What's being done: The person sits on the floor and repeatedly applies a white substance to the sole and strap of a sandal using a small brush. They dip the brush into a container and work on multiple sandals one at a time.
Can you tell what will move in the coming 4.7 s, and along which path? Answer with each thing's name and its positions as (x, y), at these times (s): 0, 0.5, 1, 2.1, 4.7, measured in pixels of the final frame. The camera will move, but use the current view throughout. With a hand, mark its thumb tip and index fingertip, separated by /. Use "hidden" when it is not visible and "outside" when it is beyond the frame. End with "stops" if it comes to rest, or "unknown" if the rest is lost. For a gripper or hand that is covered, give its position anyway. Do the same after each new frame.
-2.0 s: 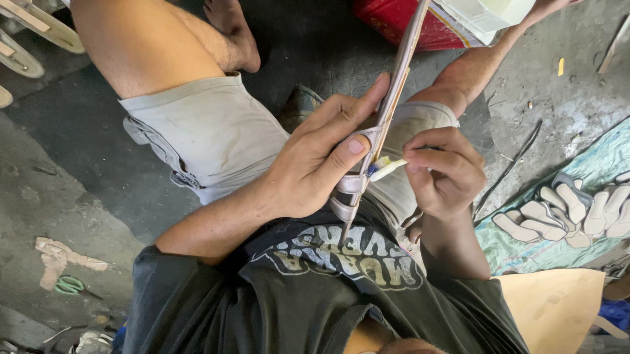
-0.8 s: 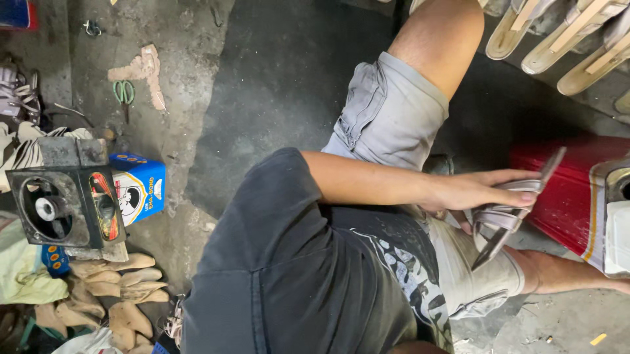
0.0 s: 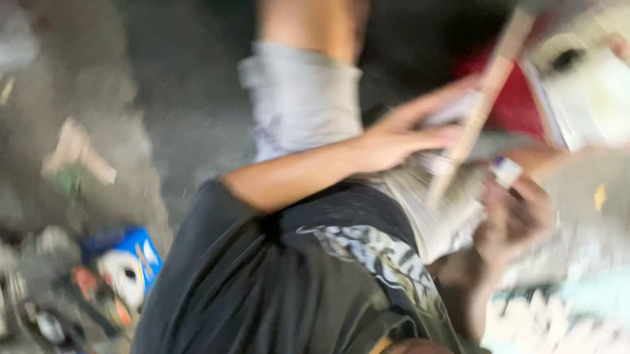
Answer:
white and blue toothbrush: (510, 179) (488, 177) (481, 193) (587, 180) (622, 85)
multi-strap sandal with tan sole: (477, 110) (489, 139) (488, 145) (451, 167) hidden
left hand: (461, 142)/(475, 86) (463, 166)/(478, 114) (466, 165)/(481, 115) (446, 106)/(490, 142) (440, 87)/(453, 70)
right hand: (494, 199)/(518, 194) (485, 181)/(499, 178) (484, 196)/(496, 191) (551, 172)/(562, 164) (556, 82)/(566, 66)

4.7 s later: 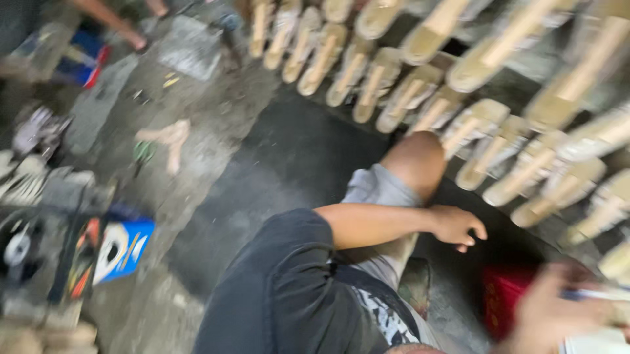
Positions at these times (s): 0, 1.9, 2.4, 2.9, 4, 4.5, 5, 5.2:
white and blue toothbrush: (602, 293) (524, 321) outside (559, 345) outside outside outside outside
wide-band sandal with tan sole: hidden hidden (616, 333) (538, 274) (525, 270) (506, 294) (528, 286) (555, 293)
left hand: (470, 244)/(481, 238) outside (526, 334)/(534, 331) (556, 268)/(557, 224) (517, 302)/(540, 250) (491, 319)/(511, 268) (505, 311)/(527, 271) (514, 323)/(538, 297)
right hand: (556, 272)/(564, 266) (506, 310)/(501, 313) (552, 349)/(581, 332) (501, 329)/(528, 335) outside outside outside outside

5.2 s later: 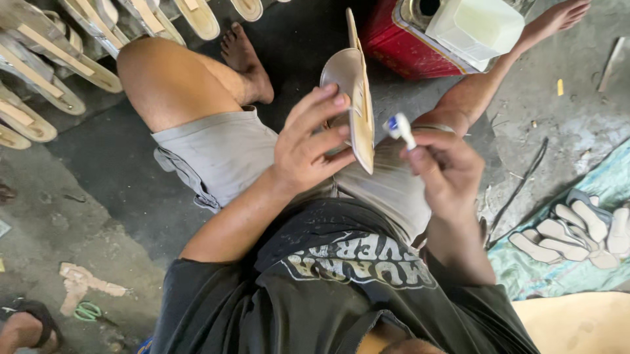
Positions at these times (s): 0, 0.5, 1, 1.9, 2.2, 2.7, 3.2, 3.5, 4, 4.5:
white and blue toothbrush: (411, 144) (396, 145) (392, 156) (399, 153) (404, 167) (406, 164) (409, 144) (388, 139) (393, 133) (403, 110)
wide-band sandal with tan sole: (354, 93) (354, 96) (366, 118) (380, 156) (380, 151) (381, 166) (363, 155) (361, 164) (359, 174) (348, 170)
left hand: (360, 151)/(342, 125) (365, 158)/(354, 148) (367, 174)/(356, 151) (371, 206)/(366, 133) (374, 203)/(366, 117) (372, 202)/(368, 117) (342, 147)/(357, 94) (330, 126)/(354, 91) (332, 131)/(359, 99) (310, 120)/(345, 101)
right hand: (420, 151)/(420, 138) (401, 152)/(405, 142) (397, 165)/(400, 157) (405, 155)/(412, 152) (410, 165)/(417, 161) (412, 159)/(418, 155) (410, 147)/(417, 140) (393, 140)/(399, 138) (404, 139)/(406, 132) (406, 134)/(407, 127)

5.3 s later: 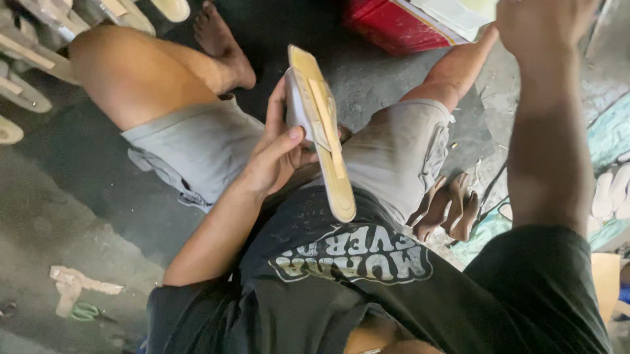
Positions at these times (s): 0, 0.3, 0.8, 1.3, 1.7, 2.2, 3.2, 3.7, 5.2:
white and blue toothbrush: (427, 99) (438, 99) (382, 141) (387, 156) (389, 150) (410, 184) (509, 60) (545, 15) (404, 190)
wide-band sandal with tan sole: (320, 128) (337, 128) (351, 141) (328, 114) (326, 110) (313, 98) (367, 119) (344, 108) (368, 146)
left hand: (299, 133)/(286, 77) (320, 139)/(301, 66) (343, 158)/(319, 76) (330, 141)/(284, 73) (330, 135)/(281, 71) (307, 111)/(262, 56) (363, 150)/(336, 93) (362, 147)/(334, 80) (372, 156)/(367, 154)
right hand: (526, 7)/(525, 2) (442, 106)/(440, 94) (389, 140)/(394, 134) (398, 157)/(401, 149) (399, 151)/(402, 145) (390, 182)/(409, 162) unknown

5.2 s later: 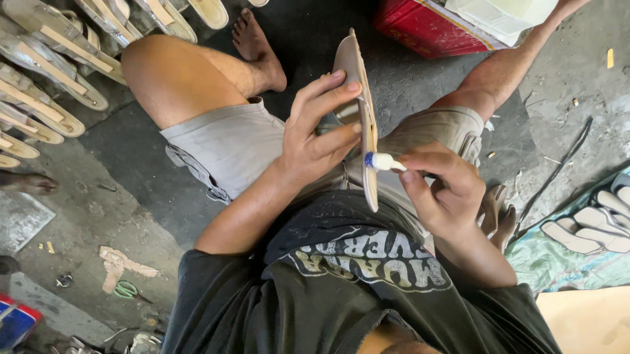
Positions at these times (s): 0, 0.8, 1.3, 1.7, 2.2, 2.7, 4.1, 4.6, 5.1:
white and blue toothbrush: (400, 166) (439, 109) (432, 101) (420, 126) (406, 133) (375, 174) hidden hidden hidden
wide-band sandal with tan sole: (360, 118) (382, 120) (376, 143) (369, 143) (371, 133) (353, 110) hidden hidden outside
left hand: (368, 131)/(356, 124) (372, 156)/(376, 91) (366, 158)/(383, 99) (359, 148)/(376, 89) (353, 136)/(360, 81) (320, 106)/(317, 53) (316, 30)/(329, 28) (327, 34)/(330, 25) (331, 39)/(331, 33)
right hand: (406, 169)/(409, 161) (438, 121)/(443, 109) (436, 109)/(444, 100) (425, 124)/(434, 120) (411, 130)/(419, 125) (385, 167)/(387, 164) unknown

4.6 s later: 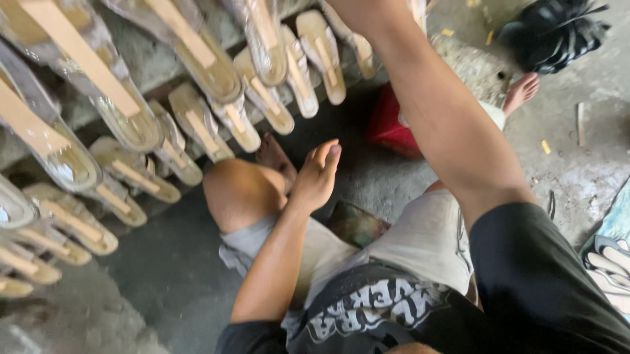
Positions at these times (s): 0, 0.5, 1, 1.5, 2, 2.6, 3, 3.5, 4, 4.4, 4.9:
white and blue toothbrush: hidden hidden (619, 131) (447, 164) (436, 181) (419, 207) (410, 205) (413, 223) (413, 216) (413, 224) (417, 218)
multi-strap sandal with tan sole: hidden hidden (557, 38) (357, 199) (362, 196) (379, 176) (378, 173) (382, 177) (392, 195) (399, 205) (396, 211)
left hand: (334, 149)/(332, 142) (335, 151)/(332, 146) (333, 159)/(323, 119) (330, 187)/(333, 152) (370, 222)/(339, 172) (385, 216)/(374, 200) (386, 216)/(384, 211) (389, 219)/(381, 209) (396, 235)/(388, 201) (401, 247)/(385, 189) (400, 253)/(379, 184)
right hand: (360, 33)/(365, 21) outside (578, 123)/(599, 118) (454, 173)/(460, 165) unknown

